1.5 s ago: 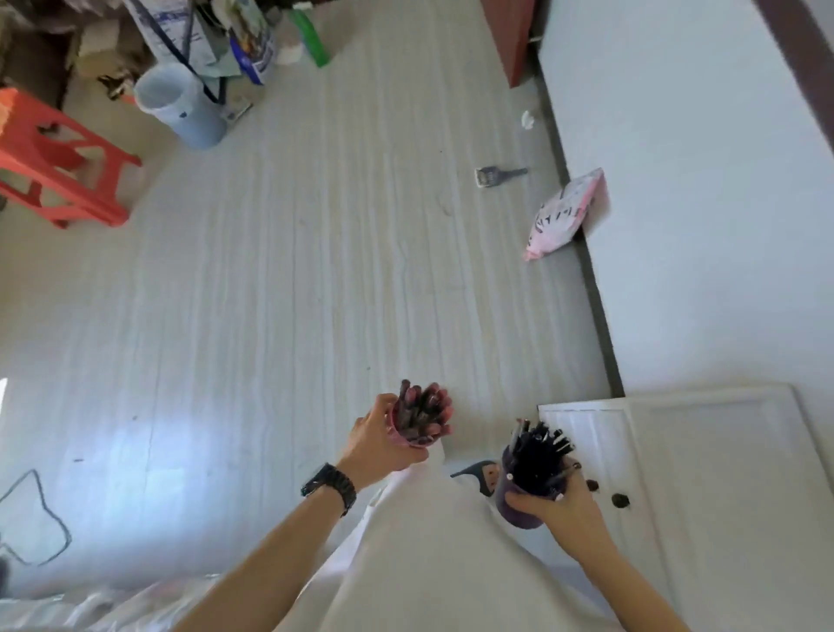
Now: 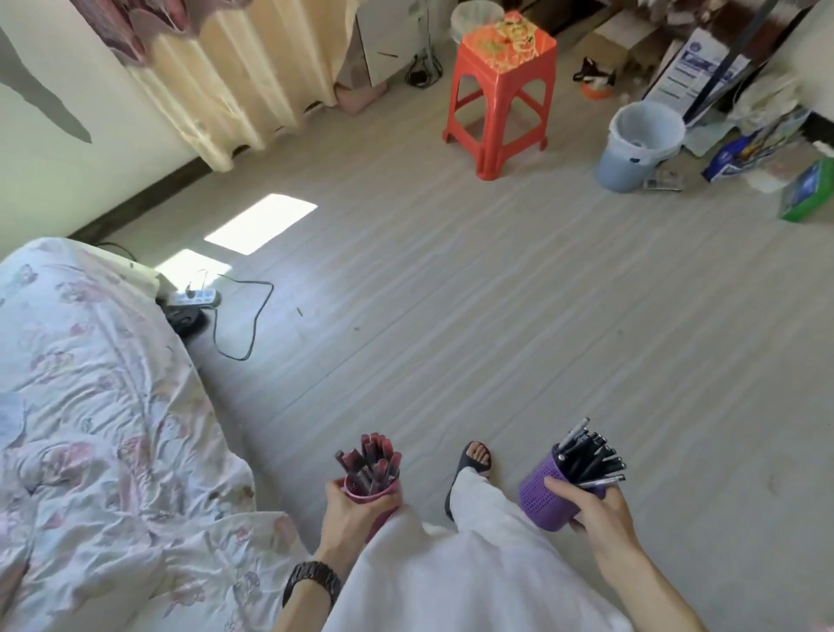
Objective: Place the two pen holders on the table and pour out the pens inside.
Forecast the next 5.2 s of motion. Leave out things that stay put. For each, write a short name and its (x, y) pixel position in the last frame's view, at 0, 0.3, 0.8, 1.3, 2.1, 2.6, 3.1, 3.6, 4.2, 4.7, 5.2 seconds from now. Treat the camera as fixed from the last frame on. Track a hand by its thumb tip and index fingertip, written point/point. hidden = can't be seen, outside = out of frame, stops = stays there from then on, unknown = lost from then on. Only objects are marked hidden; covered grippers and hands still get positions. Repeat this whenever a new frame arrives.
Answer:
pink mesh pen holder: (374, 495) (428, 368) (455, 211) (506, 119) outside outside outside outside outside outside outside
purple mesh pen holder: (556, 493) (570, 345) (582, 249) (612, 149) (631, 18) outside outside outside outside outside outside
bunch of red markers: (370, 464) (418, 340) (450, 196) (497, 104) outside outside outside outside outside outside outside
bunch of black pens: (588, 457) (599, 313) (610, 229) (635, 134) (655, 8) outside outside outside outside outside outside
left hand: (405, 507)/(362, 490) (457, 360)/(416, 352) (480, 192)/(449, 204) (529, 95)/(508, 111) outside outside outside outside outside outside outside
right hand: (545, 493)/(567, 476) (562, 332)/(582, 318) (574, 225)/(593, 220) (606, 119)/(622, 127) outside outside outside outside outside outside outside

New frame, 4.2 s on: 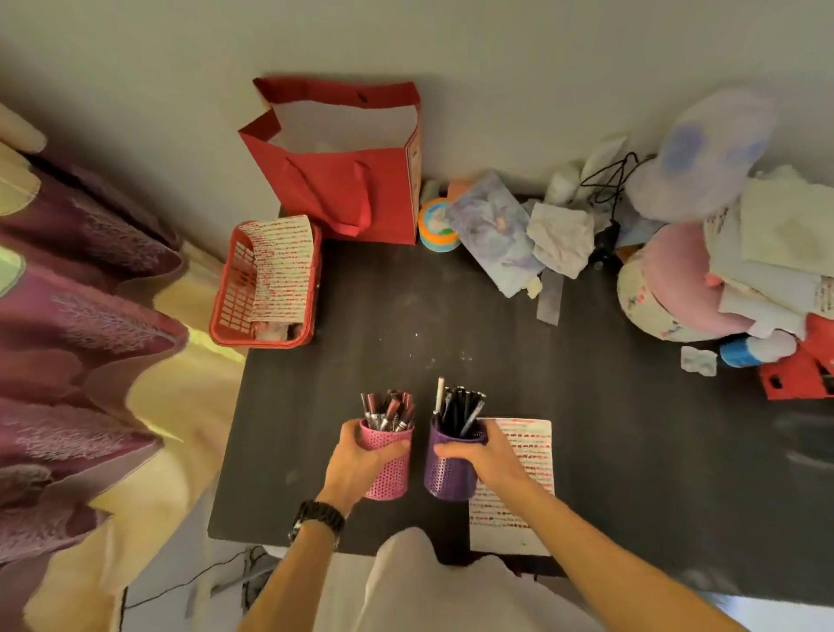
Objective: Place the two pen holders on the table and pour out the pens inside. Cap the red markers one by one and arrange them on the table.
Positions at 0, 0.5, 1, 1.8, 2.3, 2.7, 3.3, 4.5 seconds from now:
pink mesh pen holder: (386, 460) (395, 411) (384, 470) (616, 398) (651, 399) stops
purple mesh pen holder: (452, 460) (449, 411) (444, 468) (704, 411) (716, 422) stops
paper sheet with red and black scribbles: (512, 486) (512, 486) (512, 486) (512, 486) (535, 501) (523, 496) (542, 472) (528, 507)
bunch of red markers: (387, 410) (409, 347) stops
bunch of black pens: (457, 408) (451, 357) (454, 367) stops
left hand: (409, 443)/(370, 425) (415, 382)/(385, 389) (411, 435)/(377, 450) (648, 434)/(612, 373) (565, 456)/(552, 427) (514, 504)/(506, 458) (515, 468)/(520, 426) (365, 425)/(360, 402)
right hand: (436, 457)/(458, 430) (433, 377)/(454, 398) (429, 428)/(439, 452) (676, 420)/(734, 404) (677, 479)/(712, 480) (543, 495)/(547, 469) (542, 439)/(559, 404) (529, 522)/(546, 468)

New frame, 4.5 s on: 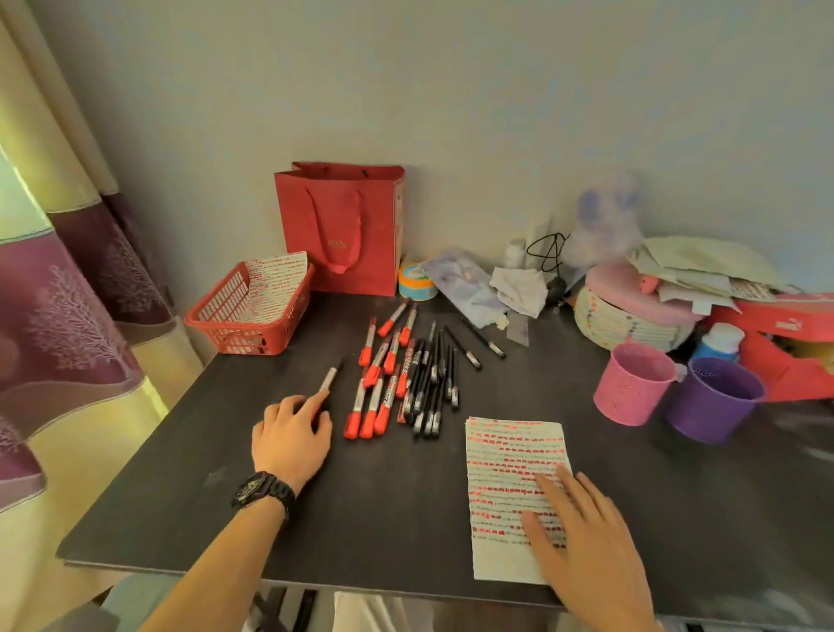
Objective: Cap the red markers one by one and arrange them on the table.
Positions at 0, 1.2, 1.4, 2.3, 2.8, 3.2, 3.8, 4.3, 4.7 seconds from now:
red-capped marker: (326, 384) (589, 572) (582, 564) (592, 498) (543, 504) (535, 522) stops
left hand: (323, 412)/(323, 392) (526, 560)/(545, 600) (523, 544)/(500, 609) (500, 551)/(484, 493) (507, 565)/(470, 499) (488, 556)/(463, 502) stops
right hand: (526, 506)/(539, 459) (604, 534)/(581, 550) (596, 512)/(595, 551) (630, 457)/(558, 474) (505, 484)/(514, 506) (497, 503)/(508, 524) stops

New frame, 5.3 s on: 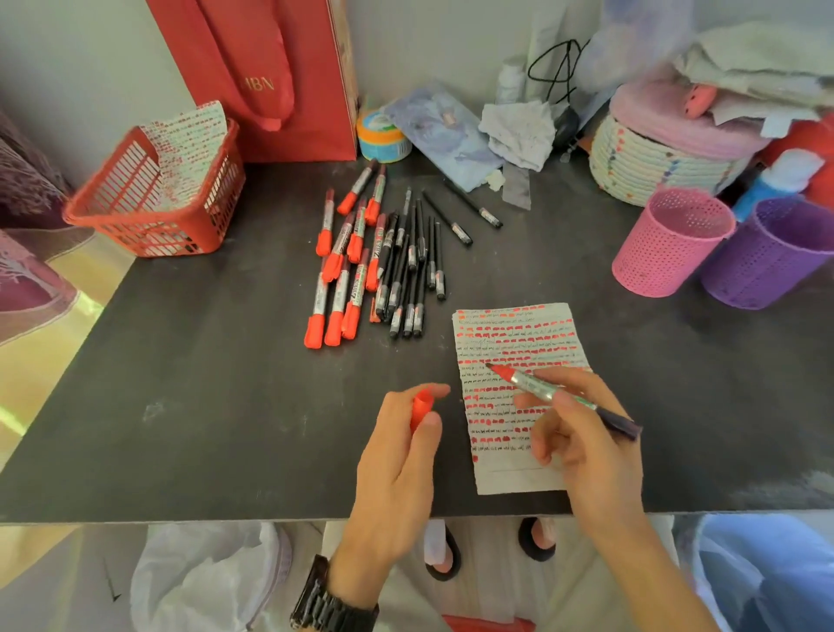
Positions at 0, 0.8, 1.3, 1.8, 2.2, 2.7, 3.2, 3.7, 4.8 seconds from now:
red-capped marker: (560, 397) (553, 414) (515, 412) (471, 450) (477, 511) (485, 553) (499, 569) (484, 529) (189, 397)
left hand: (430, 416)/(448, 393) (455, 417)/(461, 389) (456, 420)/(465, 392) (420, 405)/(424, 427) (451, 410)/(453, 399) (426, 410)/(411, 484) (467, 420)/(431, 488) (459, 411)/(461, 452) (214, 371)/(191, 356)
right hand: (556, 389)/(538, 374) (558, 401)/(542, 399) (521, 414)/(548, 388) (483, 470)/(491, 451) (499, 516)/(482, 532) (509, 561)/(503, 583) (514, 564)/(497, 576) (507, 528)/(492, 548) (354, 448)/(357, 393)

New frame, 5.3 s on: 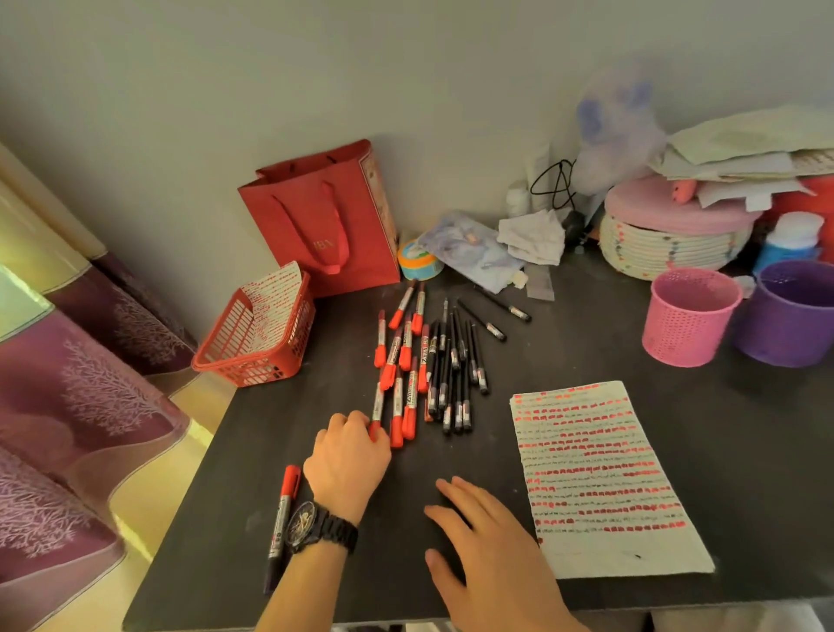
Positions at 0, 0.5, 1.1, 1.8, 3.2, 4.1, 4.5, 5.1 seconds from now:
red-capped marker: (377, 409) (405, 484) (652, 609) (755, 554) (613, 511) (614, 510) (620, 507) (631, 505)
left hand: (377, 419)/(370, 421) (350, 501)/(382, 517) (580, 589)/outside (457, 536)/(472, 598) (558, 558)/(525, 499) (563, 560)/(528, 499) stops
right hand: (421, 545)/(416, 491) (431, 520)/(425, 494) (659, 532)/(677, 600) (773, 479)/(779, 552) (561, 494)/(575, 517) (564, 497)/(577, 520) (566, 490)/(585, 520) (579, 488)/(595, 520)

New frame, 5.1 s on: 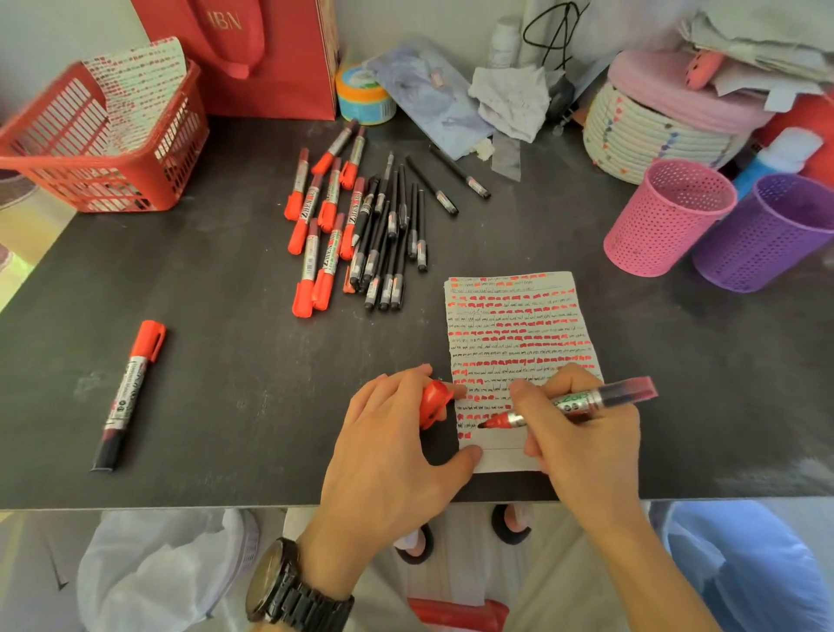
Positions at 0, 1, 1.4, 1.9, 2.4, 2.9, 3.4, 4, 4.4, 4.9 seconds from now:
red-capped marker: (569, 404) (555, 384) (553, 384) (547, 383) (558, 371) (491, 407) (430, 432) (438, 446) (385, 396) (80, 384)
left hand: (486, 455)/(463, 388) (443, 399)/(421, 374) (416, 379)/(427, 381) (440, 370)/(466, 385) (484, 337)/(518, 362) (474, 336)/(477, 360) (374, 271)/(358, 351) (415, 288)/(393, 356) (388, 391)/(367, 358) (92, 349)/(100, 330)
right hand: (517, 382)/(530, 416) (567, 355)/(533, 359) (573, 356)/(535, 350) (566, 354)/(537, 339) (582, 334)/(535, 329) (533, 403)/(501, 436) (443, 441)/(427, 462) (461, 466)/(429, 493) (407, 419)/(370, 449) (303, 451)/(322, 394)

